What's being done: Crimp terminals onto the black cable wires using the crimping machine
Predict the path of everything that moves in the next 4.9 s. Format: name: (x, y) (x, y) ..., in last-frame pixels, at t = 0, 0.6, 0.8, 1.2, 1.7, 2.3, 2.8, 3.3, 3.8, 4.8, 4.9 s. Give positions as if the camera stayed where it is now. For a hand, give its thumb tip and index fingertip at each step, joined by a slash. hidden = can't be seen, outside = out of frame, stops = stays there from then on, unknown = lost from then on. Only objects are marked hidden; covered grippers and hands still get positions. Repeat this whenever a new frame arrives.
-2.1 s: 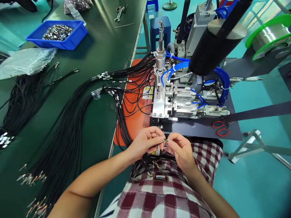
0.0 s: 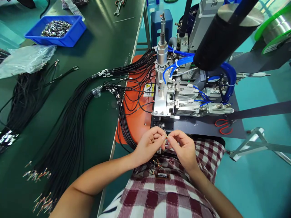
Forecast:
single black cable with stripped wires: (165, 137) (166, 137) (166, 138) (168, 141) (162, 132) (161, 124) stops
left hand: (168, 136)/(165, 139) (168, 135)/(165, 138) (169, 135)/(166, 139) (169, 144)/(173, 141) (161, 133)/(161, 133) (154, 126)/(160, 125) stops
right hand: (167, 137)/(168, 139) (169, 135)/(169, 138) (170, 136)/(169, 138) (170, 136)/(170, 143) (167, 130)/(168, 134) (164, 123)/(166, 128) stops

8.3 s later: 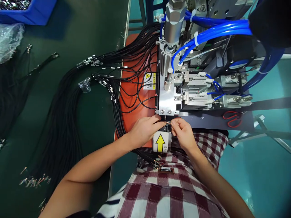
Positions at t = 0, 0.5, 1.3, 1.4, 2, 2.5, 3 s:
single black cable with stripped wires: (167, 123) (168, 123) (153, 124) (153, 124) hidden hidden hidden
left hand: (161, 126)/(165, 124) (161, 131)/(166, 123) (151, 143)/(148, 128) (150, 140)/(148, 126) (145, 133)/(148, 123) (146, 112)/(151, 103) (130, 175)/(141, 169)
right hand: (171, 120)/(172, 125) (172, 119)/(172, 125) (172, 119)/(171, 125) (171, 119)/(171, 125) (182, 121)/(175, 125) (189, 127)/(184, 130) (190, 132)/(188, 135)

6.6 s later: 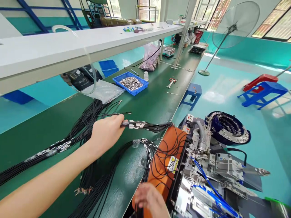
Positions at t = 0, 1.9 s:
bundle of crimped black cables: (116, 124) outside
left hand: (123, 122)/(120, 124) outside

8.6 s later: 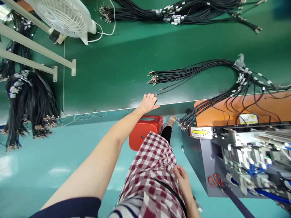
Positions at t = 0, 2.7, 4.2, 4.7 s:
thick bundle of black cables with stripped ends: (30, 97) (30, 97) (30, 97) (25, 86)
left hand: (159, 107)/(155, 101) (113, 95)/(109, 91) (26, 93)/(23, 94) (23, 87)/(26, 88)

